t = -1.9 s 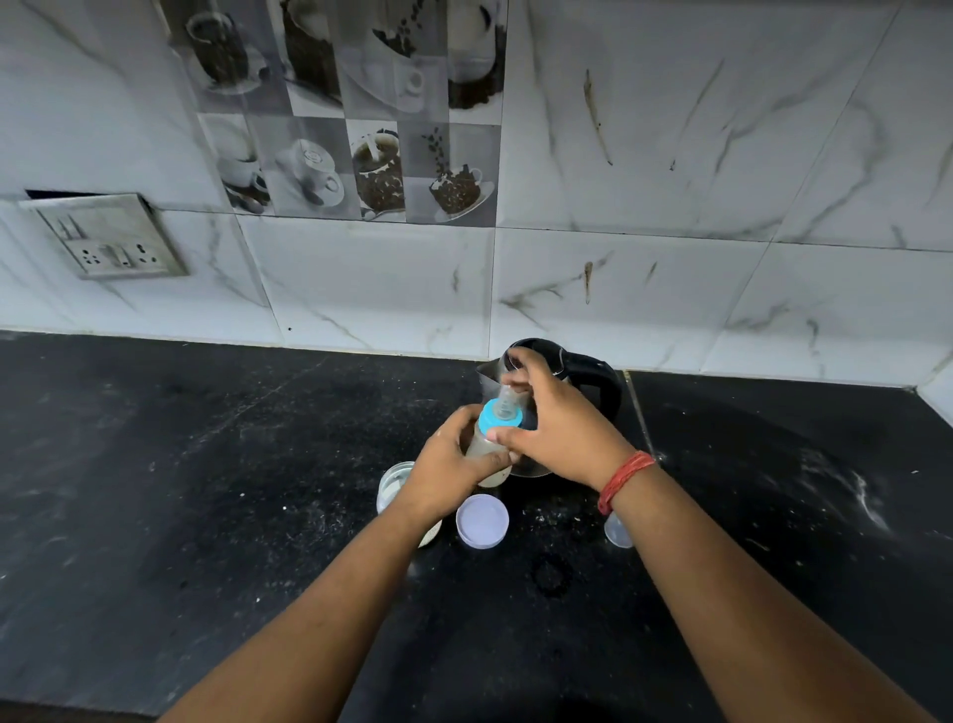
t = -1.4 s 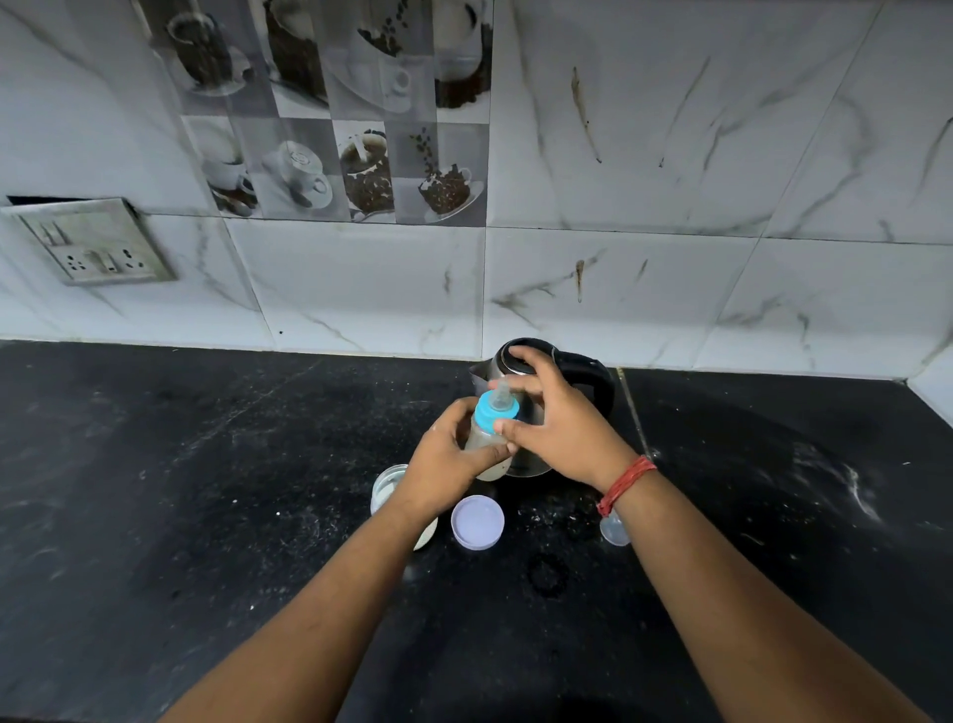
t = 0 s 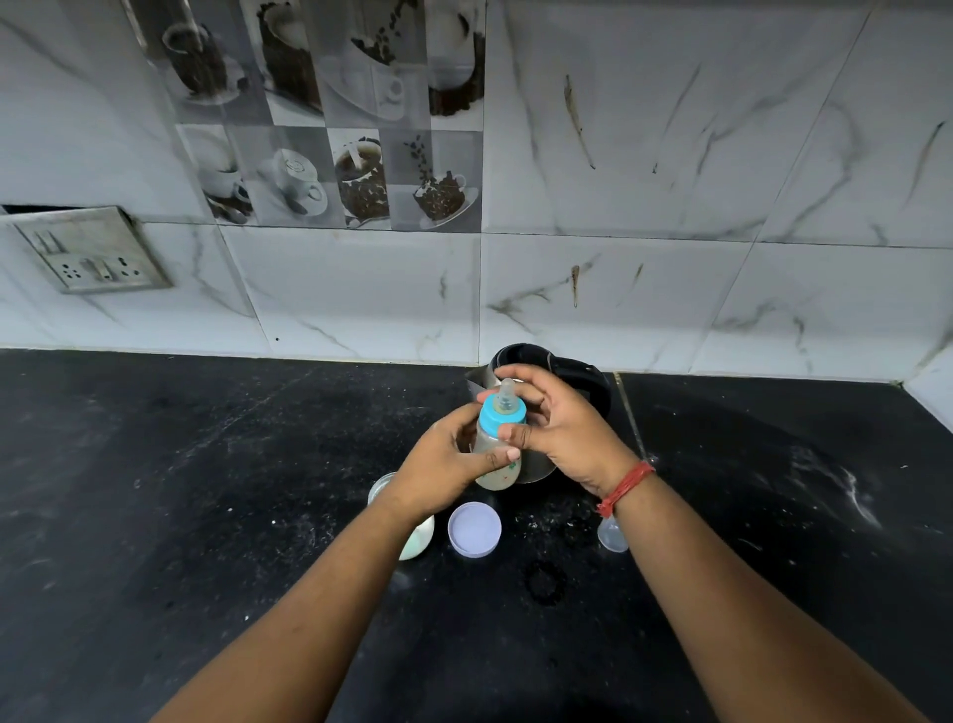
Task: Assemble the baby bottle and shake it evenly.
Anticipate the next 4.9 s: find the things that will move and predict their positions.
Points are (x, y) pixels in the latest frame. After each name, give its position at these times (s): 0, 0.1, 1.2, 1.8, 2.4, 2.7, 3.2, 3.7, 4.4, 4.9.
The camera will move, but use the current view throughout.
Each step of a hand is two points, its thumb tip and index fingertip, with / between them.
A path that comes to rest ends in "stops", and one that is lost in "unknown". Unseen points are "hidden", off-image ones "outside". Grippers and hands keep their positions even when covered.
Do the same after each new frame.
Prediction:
clear baby bottle: (499, 449) (494, 444) (502, 419) (509, 419) (488, 481) (492, 491) (497, 492) (490, 474) (498, 431) (532, 392)
blue bottle ring with nipple: (503, 413) (501, 406) (511, 380) (519, 380) (492, 457) (498, 468) (502, 470) (492, 455) (506, 406) (556, 350)
clear bottle cap: (614, 534) hidden hidden hidden hidden (614, 529) (600, 485) (513, 435) (516, 384) (575, 325)
left hand: (515, 453)/(509, 410) (513, 446)/(501, 397) (531, 421)/(527, 399) (537, 424)/(536, 409) (523, 490)/(493, 465) (528, 501)/(500, 476) (533, 504)/(505, 474) (528, 489)/(500, 459) (523, 458)/(502, 421) (532, 408)/(509, 354)
right hand: (497, 433)/(497, 380) (493, 426)/(503, 379) (469, 398)/(471, 392) (481, 397)/(482, 390) (559, 481)/(568, 479) (598, 543)/(611, 499) (579, 494)/(597, 462) (497, 458)/(491, 399) (501, 420)/(529, 351) (526, 371)/(568, 301)

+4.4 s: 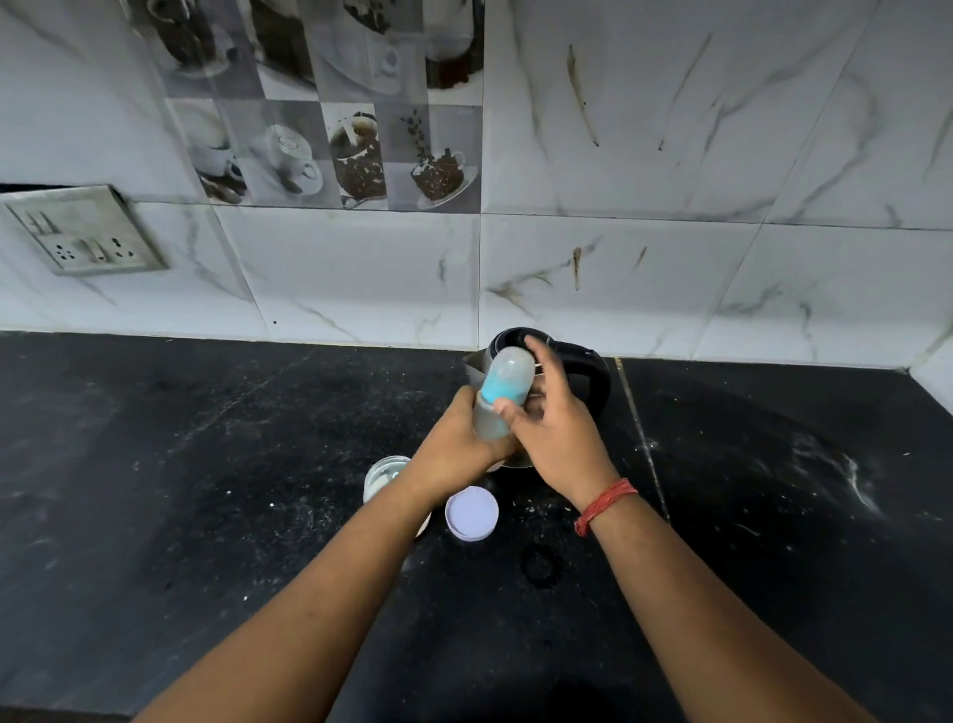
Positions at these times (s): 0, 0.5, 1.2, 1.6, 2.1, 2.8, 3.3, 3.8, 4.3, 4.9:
clear baby bottle: (494, 416) (529, 376) (607, 265) (612, 261) (587, 291) (645, 233) (589, 268) (625, 234) (603, 258) (598, 260)
blue bottle ring with nipple: (503, 391) (554, 334) (663, 236) (673, 226) (626, 240) (716, 212) (641, 218) (694, 204) (655, 214) (658, 214)
clear bottle cap: (511, 368) (567, 311) (697, 223) (708, 211) (648, 213) (755, 202) (666, 194) (733, 191) (687, 192) (690, 191)
left hand: (520, 443)/(499, 405) (529, 392)/(506, 337) (491, 302)/(458, 230) (493, 288)/(459, 214) (492, 277)/(456, 202) (496, 272)/(459, 196) stops
right hand: (498, 404)/(527, 334) (523, 355)/(567, 283) (621, 243)/(690, 199) (633, 232)/(689, 193) (611, 240)/(664, 185) (660, 208)/(723, 175) (620, 215)/(684, 167) (643, 203)/(712, 165) (629, 215)/(696, 169) (626, 217)/(686, 168)

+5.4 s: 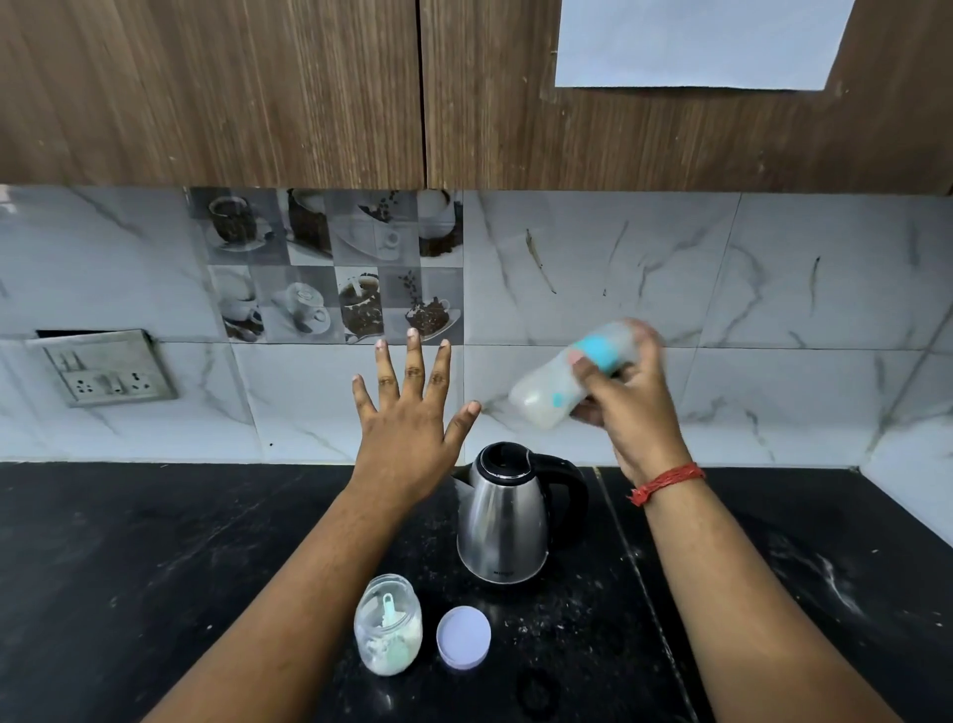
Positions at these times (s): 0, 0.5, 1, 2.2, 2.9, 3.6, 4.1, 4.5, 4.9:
clear baby bottle: (557, 388) (553, 394) (580, 363) (552, 386) (570, 364) (593, 349) (553, 390) (561, 379) (555, 387)
blue bottle ring with nipple: (597, 355) (588, 357) (630, 346) (585, 349) (611, 338) (643, 334) (582, 351) (591, 339) (583, 346)
clear bottle cap: (618, 340) (607, 339) (657, 340) (603, 333) (635, 326) (671, 329) (599, 332) (605, 320) (597, 327)
left hand: (473, 400)/(442, 339) (464, 394)/(434, 332) (467, 386)/(435, 327) (473, 378)/(443, 318) (474, 376)/(442, 317) (478, 380)/(448, 321) stops
right hand: (573, 356)/(613, 319) (569, 359)/(609, 323) (590, 345)/(633, 320) (571, 348)/(613, 312) (584, 341)/(627, 308) (602, 335)/(654, 306) (572, 351)/(620, 305) (578, 340)/(623, 291) (571, 349)/(613, 296)

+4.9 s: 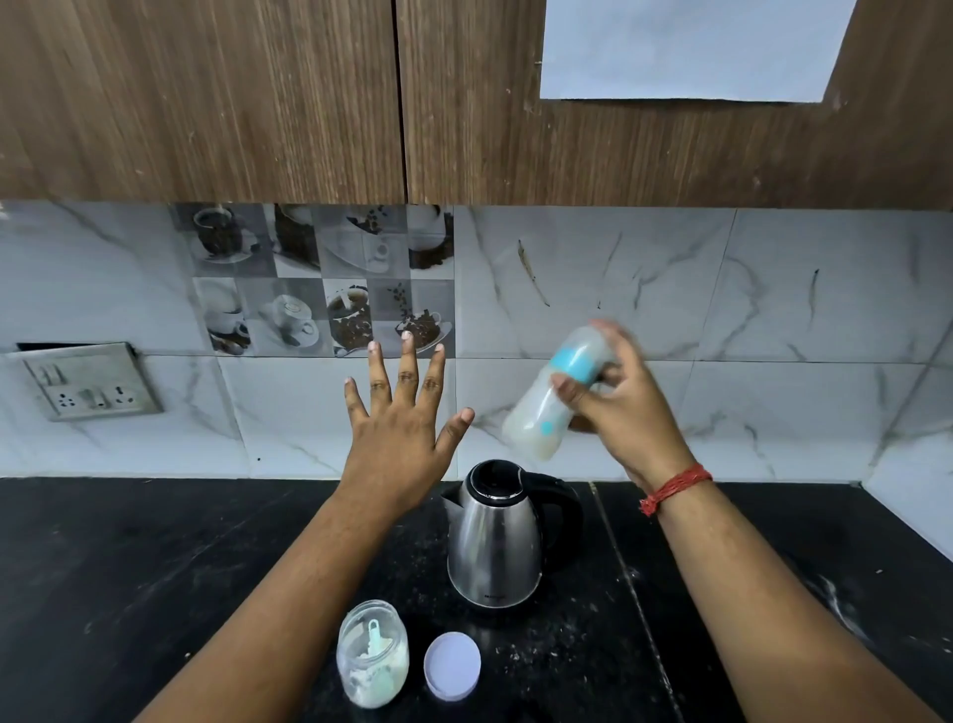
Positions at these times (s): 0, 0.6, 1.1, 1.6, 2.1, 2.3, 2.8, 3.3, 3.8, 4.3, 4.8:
clear baby bottle: (545, 408) (563, 384) (539, 421) (547, 401) (552, 389) (546, 403) (570, 380) (573, 368) (559, 384) (547, 400) (543, 410)
blue bottle ring with nipple: (573, 365) (607, 358) (558, 377) (578, 362) (595, 360) (579, 368) (612, 352) (621, 344) (597, 351) (578, 359) (565, 366)
clear bottle cap: (588, 346) (632, 346) (569, 354) (595, 342) (616, 346) (598, 348) (637, 339) (647, 332) (620, 333) (594, 339) (578, 343)
left hand: (465, 407)/(434, 344) (469, 404)/(439, 341) (473, 404)/(445, 339) (470, 395)/(442, 331) (466, 391)/(436, 330) (467, 393)/(436, 331) (470, 394)/(440, 330) stops
right hand: (561, 369)/(604, 313) (573, 367)/(621, 324) (543, 381)/(581, 322) (560, 368)/(602, 318) (566, 366)/(617, 324) (558, 371)/(601, 325) (584, 360)/(630, 317) (584, 349)/(632, 309) (569, 360)/(617, 308) (562, 362)/(603, 309) (554, 365)/(593, 311)

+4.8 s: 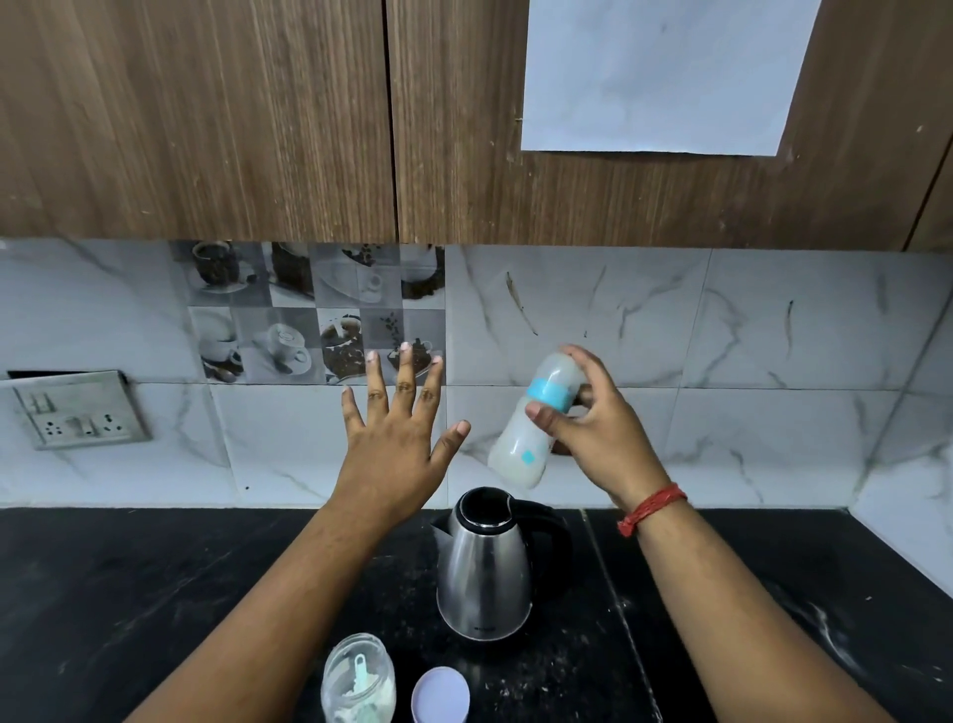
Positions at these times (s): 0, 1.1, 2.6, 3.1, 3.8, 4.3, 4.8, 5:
clear baby bottle: (529, 438) (537, 409) (543, 396) (556, 382) (557, 380) (555, 381) (544, 385) (560, 370)
blue bottle ring with nipple: (549, 395) (573, 374) (586, 367) (604, 362) (605, 357) (602, 353) (584, 355) (609, 345)
clear bottle cap: (561, 373) (593, 357) (611, 353) (632, 351) (632, 343) (628, 340) (606, 339) (636, 335)
right hand: (539, 394)/(576, 342) (557, 378)/(603, 331) (560, 372)/(613, 333) (566, 367)/(621, 327) (570, 361)/(622, 321) (574, 358)/(620, 319) (562, 359)/(607, 316) (577, 352)/(624, 314)

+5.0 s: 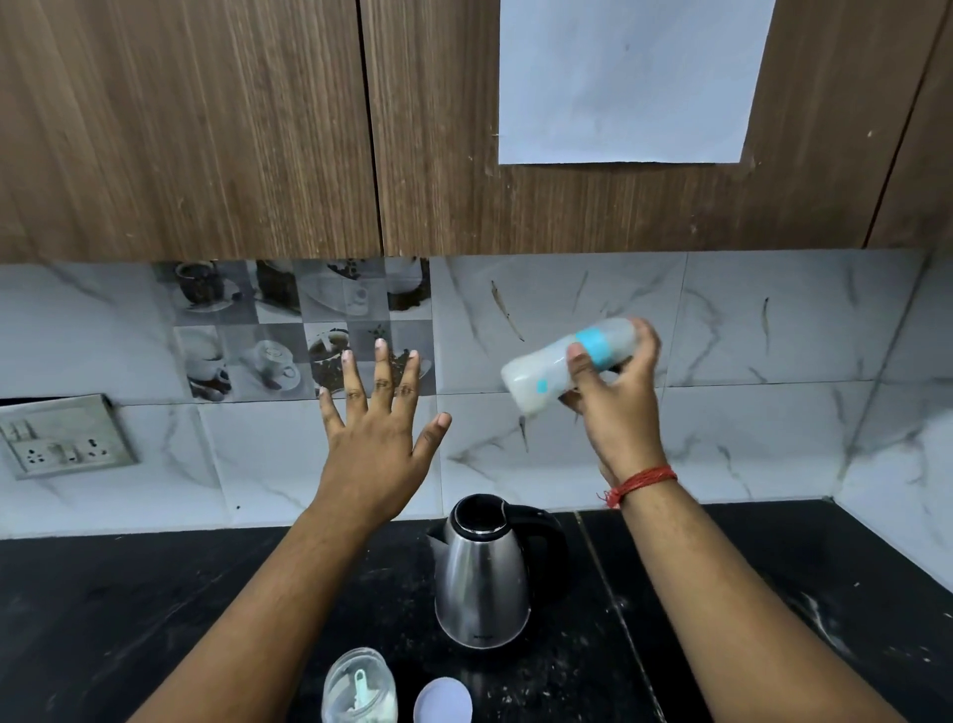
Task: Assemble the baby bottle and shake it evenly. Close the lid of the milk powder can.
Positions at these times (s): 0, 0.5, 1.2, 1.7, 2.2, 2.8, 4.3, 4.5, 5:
clear baby bottle: (546, 374) (523, 418) (523, 476) (553, 662) (557, 696) (537, 679) (537, 679) hidden hidden
blue bottle ring with nipple: (593, 347) (544, 372) (540, 434) (560, 633) (560, 679) (548, 667) (548, 667) hidden hidden
clear bottle cap: (618, 337) (554, 350) (549, 414) (564, 611) (563, 657) (556, 649) stops
clear milk powder jar: (359, 693) (359, 693) (359, 693) (359, 693) (359, 693) (359, 693) (408, 678) (413, 676) (419, 669)
lavender round lid: (442, 705) (442, 705) (442, 705) hidden hidden (425, 704) (414, 644) (422, 647) (432, 643)
left hand: (442, 413)/(410, 351) (451, 417)/(421, 356) (473, 476)/(445, 417) (505, 639)/(481, 577) (509, 667)/(485, 604) (385, 653)/(348, 591) (449, 707)/(413, 623) (449, 713)/(421, 626) (457, 714)/(433, 618)
right hand: (562, 356)/(606, 317) (532, 379)/(554, 327) (530, 443)/(547, 393) (541, 655)/(563, 587) (540, 703)/(563, 624) outside/(423, 653) (416, 692)/(411, 612) (433, 691)/(402, 615) (414, 688)/(435, 603)

